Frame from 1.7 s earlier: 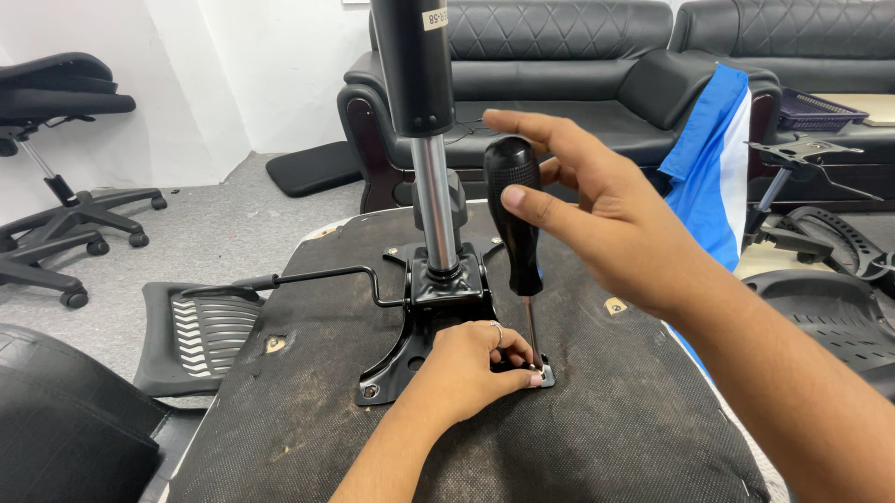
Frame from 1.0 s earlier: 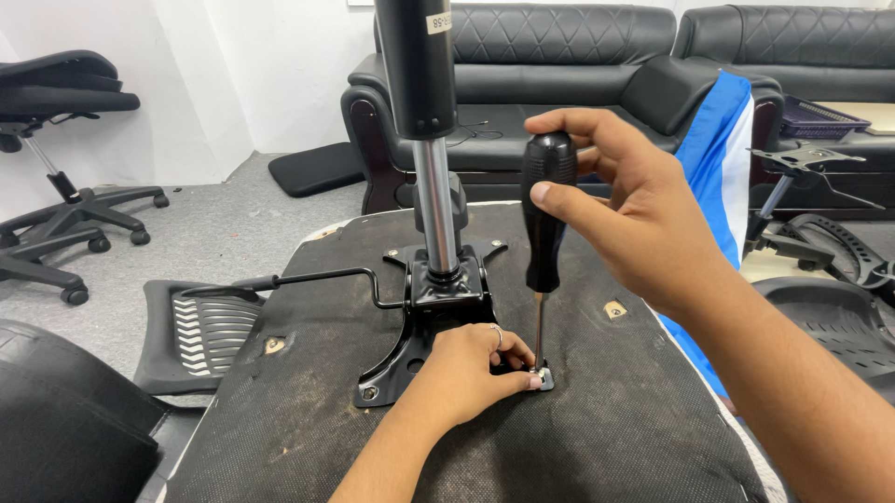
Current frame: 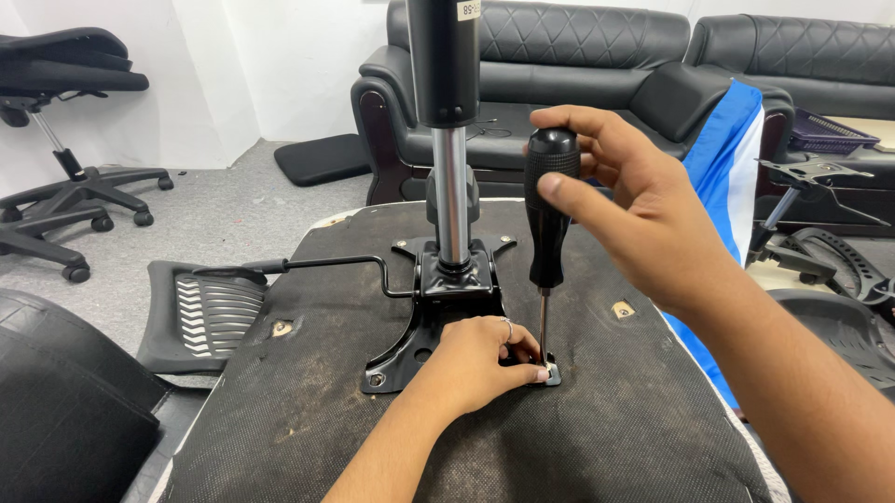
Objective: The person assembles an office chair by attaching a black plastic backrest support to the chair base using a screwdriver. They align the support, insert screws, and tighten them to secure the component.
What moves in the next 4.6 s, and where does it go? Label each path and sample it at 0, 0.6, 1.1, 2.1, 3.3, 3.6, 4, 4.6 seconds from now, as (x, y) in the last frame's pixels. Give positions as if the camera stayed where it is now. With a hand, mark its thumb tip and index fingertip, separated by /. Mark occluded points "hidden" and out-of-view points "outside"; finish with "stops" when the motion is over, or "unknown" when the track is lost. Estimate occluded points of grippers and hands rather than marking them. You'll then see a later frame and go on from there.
left hand: (545, 377)/(534, 359) (544, 377)/(532, 359) (546, 378)/(529, 361) (547, 375)/(534, 356) (546, 376)/(534, 358) (546, 377)/(533, 355) (542, 379)/(534, 353) (526, 359)/(535, 349)
right hand: (540, 193)/(537, 123) (555, 193)/(550, 116) (545, 199)/(553, 117) (561, 190)/(546, 110) (519, 204)/(534, 124) (522, 206)/(520, 124) (529, 196)/(543, 129) (544, 185)/(546, 121)

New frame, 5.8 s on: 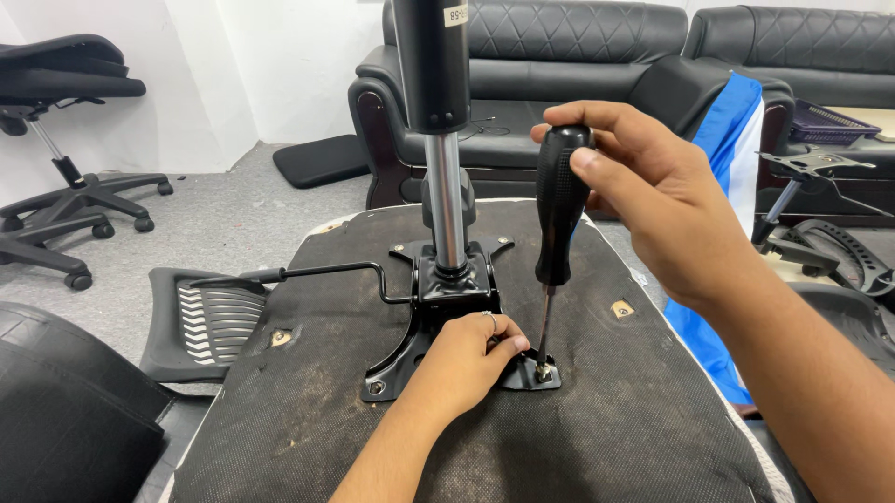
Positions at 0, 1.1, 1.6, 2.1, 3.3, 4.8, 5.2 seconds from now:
right hand: (574, 165)/(555, 121) (558, 188)/(552, 122) (541, 198)/(547, 129) (551, 183)/(560, 132) (565, 166)/(560, 127) (557, 174)/(543, 128) (557, 171)/(551, 117)

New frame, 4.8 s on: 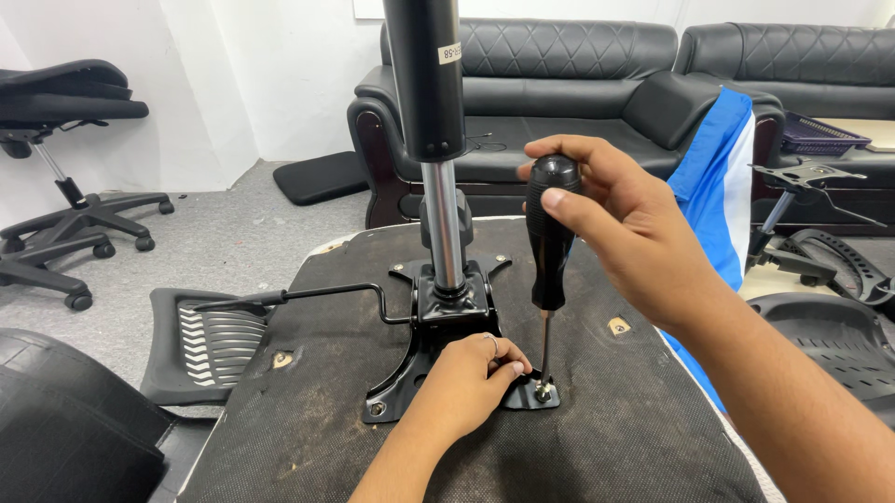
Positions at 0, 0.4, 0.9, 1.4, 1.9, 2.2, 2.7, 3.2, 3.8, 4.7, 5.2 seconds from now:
left hand: (521, 366)/(525, 371) (521, 367)/(525, 373) (522, 367)/(524, 370) (521, 366)/(525, 369) (523, 366)/(525, 370) (523, 366)/(524, 370) (521, 367)/(525, 370) (520, 367)/(524, 370) (517, 363)/(522, 373) (518, 365)/(523, 372) (539, 385)/(536, 371)
right hand: (550, 199)/(536, 153) (550, 196)/(543, 143) (534, 215)/(537, 157) (536, 213)/(538, 154) (545, 210)/(548, 154) (558, 203)/(553, 148) (575, 203)/(561, 143) (579, 198)/(554, 144) (558, 196)/(551, 150) (564, 194)/(541, 148) (556, 197)/(556, 149)

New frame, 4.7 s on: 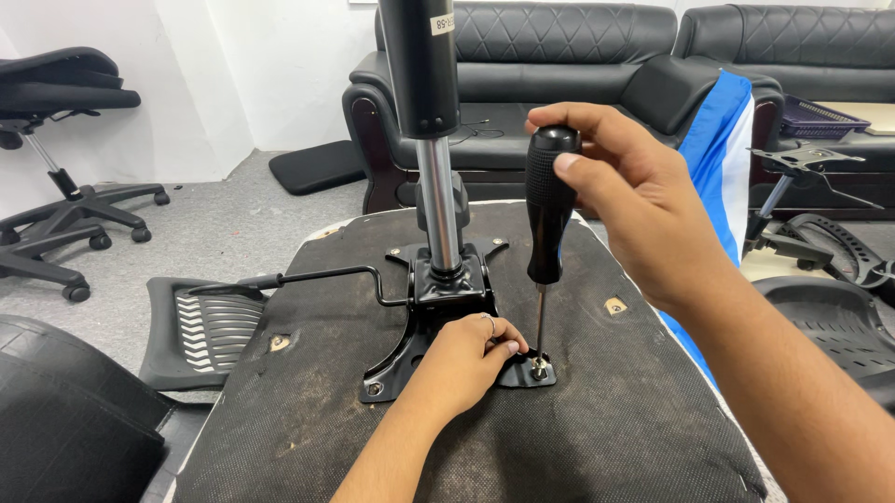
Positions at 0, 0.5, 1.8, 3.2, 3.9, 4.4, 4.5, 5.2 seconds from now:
left hand: (515, 344)/(520, 351) (536, 363)/(533, 350) (542, 369)/(530, 362) (504, 326)/(485, 342) (504, 334)/(488, 347) (505, 334)/(500, 339) stops
right hand: (560, 166)/(537, 121) (551, 170)/(552, 122) (514, 176)/(515, 125) (518, 187)/(523, 131) (535, 171)/(525, 130) (523, 182)/(515, 135) (518, 187)/(518, 136) (532, 178)/(518, 127)

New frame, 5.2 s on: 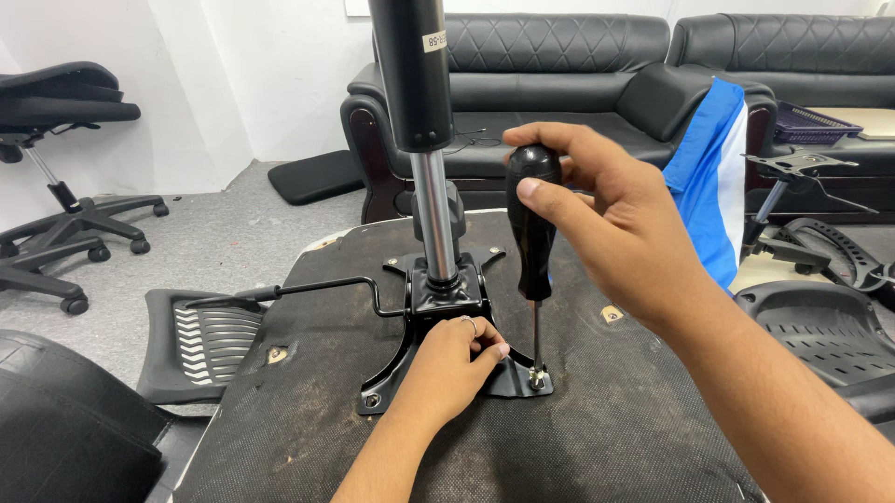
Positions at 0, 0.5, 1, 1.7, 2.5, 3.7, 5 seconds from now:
black-handled screwdriver: (534, 251) (547, 250) (537, 255) (533, 250) (539, 253) (547, 253) (556, 253)
right hand: (529, 190)/(514, 141) (531, 187)/(526, 138) (509, 211)/(536, 149) (539, 194)/(524, 128) (523, 205)/(537, 136) (548, 187)/(538, 139) (554, 181)/(552, 136)

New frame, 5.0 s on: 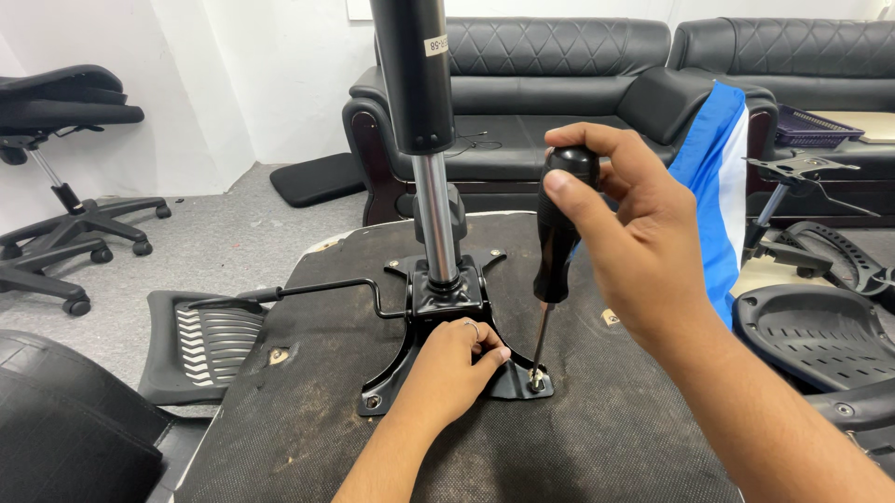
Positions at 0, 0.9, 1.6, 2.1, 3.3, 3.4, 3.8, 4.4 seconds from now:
black-handled screwdriver: (555, 254) (546, 256) (551, 258) (555, 254) (566, 256) (573, 253) (560, 250) (540, 252)
left hand: (506, 351)/(498, 357) (507, 354)/(498, 358) (507, 353)/(498, 358) (506, 353)/(497, 358) (506, 353)/(499, 358) (506, 353)/(499, 358) (517, 366)/(511, 364) (500, 344)/(515, 347)
right hand: (553, 183)/(551, 139) (539, 199)/(550, 144) (566, 193)/(551, 146) (565, 189)/(554, 138) (553, 187)/(579, 144) (576, 177)/(586, 141) (588, 179)/(566, 133) (540, 195)/(533, 142)

